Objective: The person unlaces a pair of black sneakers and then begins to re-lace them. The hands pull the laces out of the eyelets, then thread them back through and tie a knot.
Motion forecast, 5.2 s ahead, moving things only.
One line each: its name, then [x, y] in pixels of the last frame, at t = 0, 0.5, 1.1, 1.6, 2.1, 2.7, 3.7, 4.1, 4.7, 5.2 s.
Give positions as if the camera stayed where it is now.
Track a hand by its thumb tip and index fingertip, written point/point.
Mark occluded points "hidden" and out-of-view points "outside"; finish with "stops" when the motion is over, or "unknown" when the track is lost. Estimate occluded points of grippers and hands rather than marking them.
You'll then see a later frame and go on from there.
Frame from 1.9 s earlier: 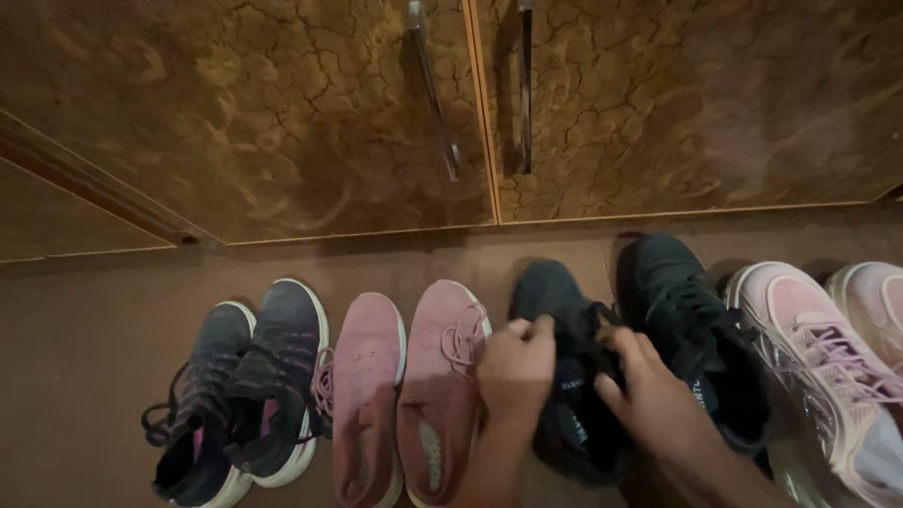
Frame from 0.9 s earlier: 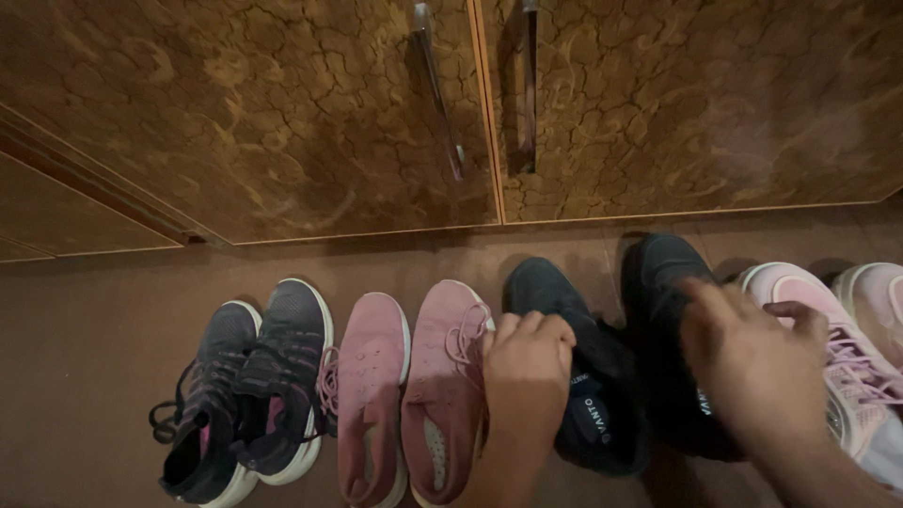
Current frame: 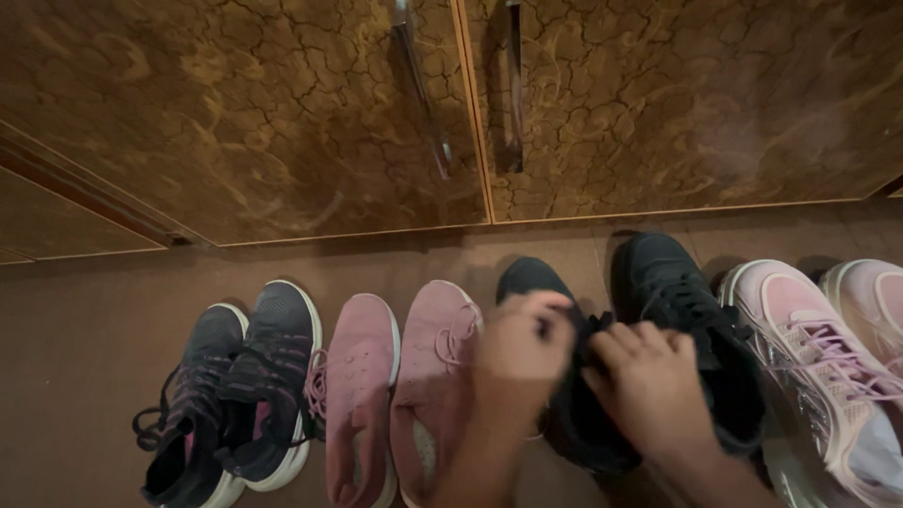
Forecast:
black shoelace: [576, 326] [588, 333] [585, 334] [569, 328] [574, 337] [574, 326] [553, 326] [564, 322] [546, 293] [410, 256]
left hand: [557, 315]/[556, 305] [569, 350]/[565, 334] [565, 339]/[562, 335] [528, 319]/[532, 312] [570, 348]/[549, 337] [540, 315]/[557, 323] [519, 316]/[527, 315] [555, 304]/[561, 305] [527, 325]/[519, 307] [483, 291]/[432, 238]
right hand: [592, 366]/[596, 342] [598, 347]/[614, 342] [594, 356]/[610, 348] [594, 356]/[608, 344] [590, 363]/[601, 350] [594, 365]/[605, 350] [589, 362]/[608, 350] [573, 353]/[570, 329] [577, 296]/[559, 303] [554, 330]/[546, 312]

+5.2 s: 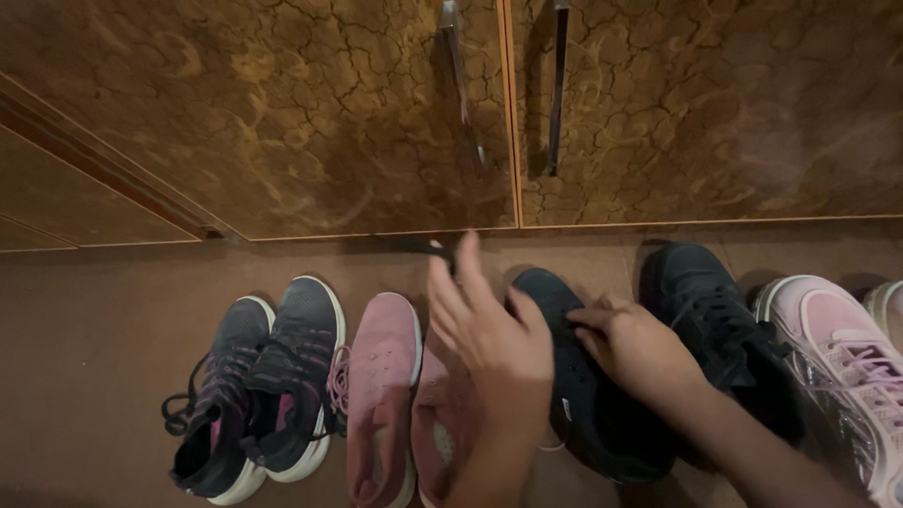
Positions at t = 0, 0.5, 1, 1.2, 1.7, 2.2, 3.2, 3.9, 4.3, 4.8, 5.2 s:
black sneaker: [588, 375] [583, 374] [587, 376] [588, 368] [581, 369] [582, 376] [622, 375] [591, 378] [587, 380] [586, 377] [578, 380]
black shoelace: [440, 255] [465, 313] [472, 311] [620, 317] [615, 300] [603, 315] [620, 333] [634, 330] [605, 304] [647, 327] [579, 328]
left hand: [511, 293]/[462, 238] [516, 344]/[499, 335] [528, 333]/[515, 335] [614, 386]/[568, 346] [559, 355]/[533, 333] [574, 359]/[531, 338] [605, 373]/[611, 315] [569, 381]/[570, 316] [576, 360]/[572, 309] [570, 381]/[563, 311] [571, 362]/[560, 310]
right hand: [580, 336]/[571, 318] [591, 358]/[585, 325] [624, 329]/[626, 338] [714, 254]/[715, 259] [579, 360]/[575, 344] [585, 329]/[582, 318] [608, 357]/[605, 365] [710, 316]/[679, 324] [590, 360]/[584, 334] [701, 244]/[689, 267] [587, 365]/[577, 343]

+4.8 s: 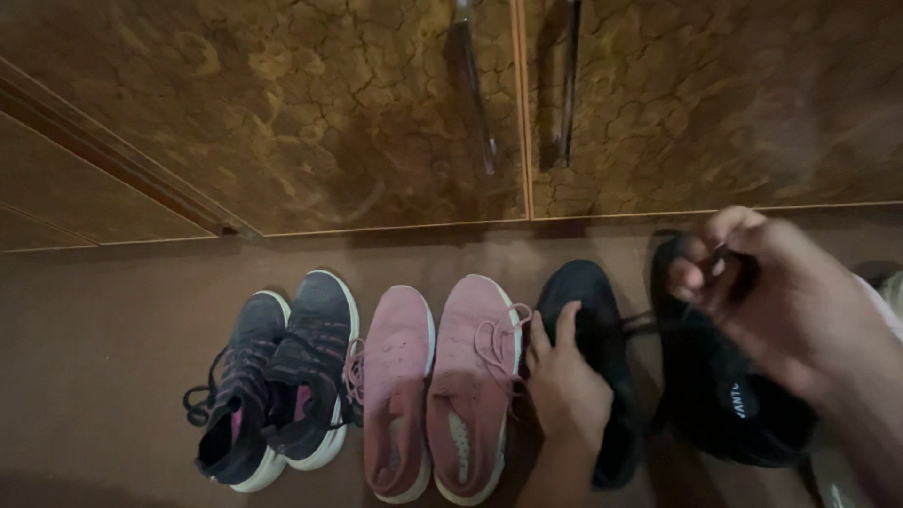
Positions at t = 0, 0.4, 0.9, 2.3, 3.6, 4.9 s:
black sneaker: [595, 370] [588, 372] [598, 372] [597, 378] [578, 384] [581, 385]
black shoelace: [657, 319] [589, 321] [630, 307] [611, 319] [588, 323] [595, 315]
left hand: [580, 374]/[573, 305] [581, 355]/[570, 303] [584, 373]/[571, 302] [597, 355]/[584, 343] [547, 316]/[530, 325] [578, 352]/[561, 341]
right hand: [711, 237]/[699, 259] [596, 357]/[587, 336] [665, 273]/[673, 266] [605, 373]/[628, 348] [594, 387]/[607, 340] [594, 385]/[612, 341]

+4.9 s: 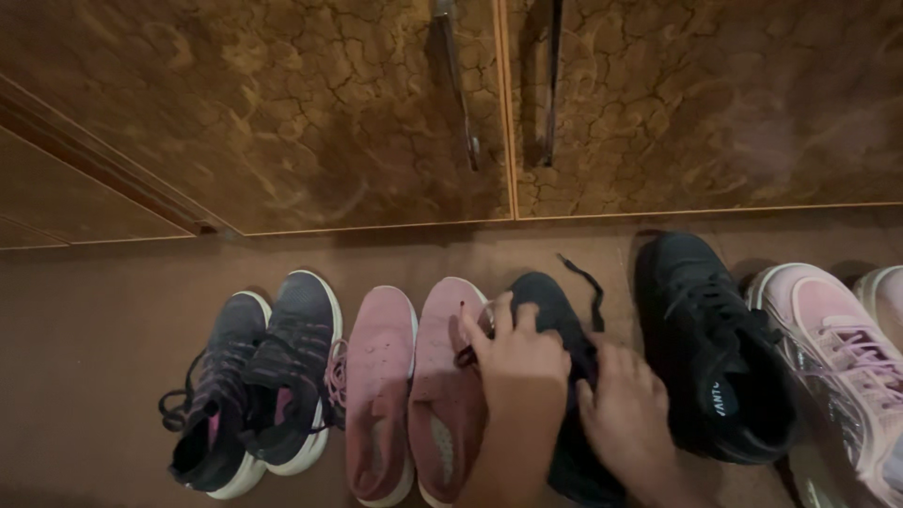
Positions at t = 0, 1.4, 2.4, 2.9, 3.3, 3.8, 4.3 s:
black sneaker: [567, 384] [558, 387] [566, 391] [565, 392] [589, 400] [581, 376] [586, 387]
black shoelace: [581, 313] [518, 338] [551, 334] [563, 347] [560, 361] [498, 359] [568, 361]
left hand: [565, 350]/[548, 340] [547, 338]/[536, 328] [557, 352]/[524, 310] [563, 389]/[544, 309] [565, 369]/[566, 332] [565, 372]/[552, 333] [566, 391]/[544, 324]
right hand: [580, 383]/[598, 339] [573, 386]/[584, 341] [558, 330]/[551, 319] [567, 333]/[573, 343] [572, 353]/[583, 353] [569, 351]/[571, 343] [568, 366]/[571, 371]

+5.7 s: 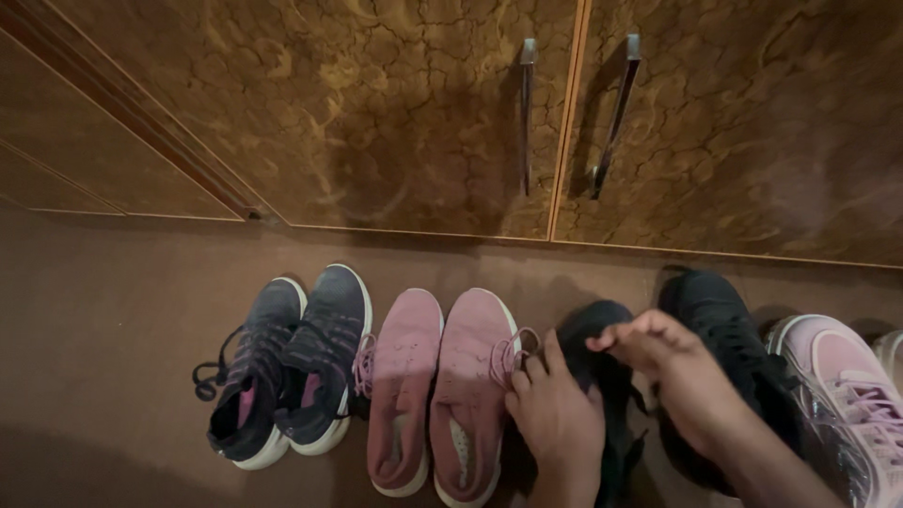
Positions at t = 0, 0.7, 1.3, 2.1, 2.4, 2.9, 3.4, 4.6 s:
black shoelace: [610, 358] [589, 366] [628, 389] [599, 377] [583, 350] [591, 311] [605, 318] [624, 293]
left hand: [594, 388]/[547, 330] [581, 382]/[538, 341] [581, 380]/[540, 342] [581, 387]/[555, 342] [578, 383]/[542, 342] [606, 339]/[597, 337] [591, 374]/[569, 330] [563, 326]/[568, 331]
right hand: [629, 328]/[629, 343] [581, 365]/[582, 356] [639, 398]/[654, 395] [586, 335]/[581, 344] [584, 276]/[573, 297] [614, 324]/[604, 317] [619, 357]/[631, 325] [583, 395]/[575, 342]

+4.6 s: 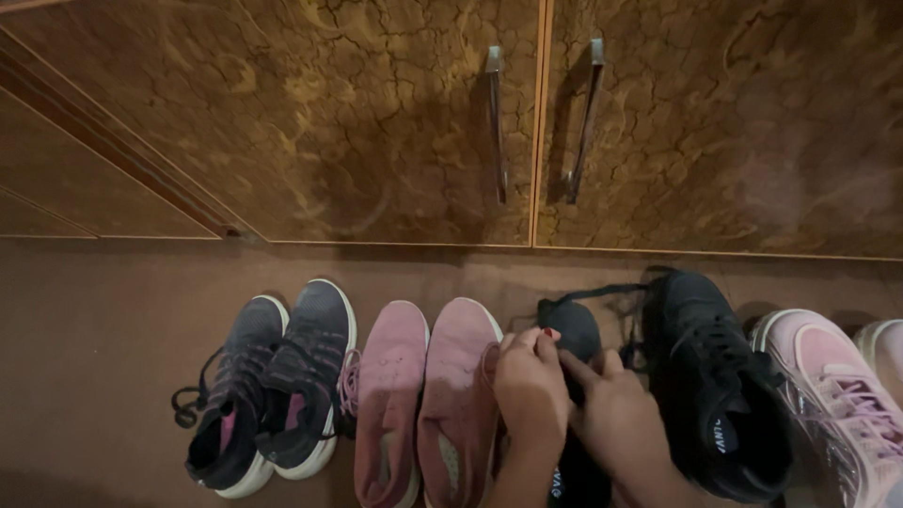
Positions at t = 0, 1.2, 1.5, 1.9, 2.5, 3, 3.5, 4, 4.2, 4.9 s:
black sneaker: [576, 404] [574, 405] [576, 405] [566, 409] [575, 421] [575, 421] [575, 421] [575, 421] [575, 421] [581, 426]
black shoelace: [604, 299] [551, 298] [549, 300] [547, 302] [576, 310] [569, 319] [652, 287] [594, 325] [574, 294] [602, 324]
left hand: [544, 335]/[550, 340] [550, 361]/[547, 340] [543, 356]/[542, 352] [521, 349]/[516, 341] [536, 267]/[541, 262] [582, 336]/[583, 290] [647, 284]/[656, 275] [606, 321]/[616, 312] [545, 277]/[557, 292] [576, 263]/[554, 294]
right hand: [568, 403]/[558, 350] [650, 295]/[644, 296] [643, 318]/[642, 306] [547, 392]/[547, 354] [622, 371]/[629, 336] [594, 345]/[578, 337] [594, 343]/[627, 333] [586, 332]/[558, 327] [625, 291]/[602, 272] [626, 415]/[616, 361]

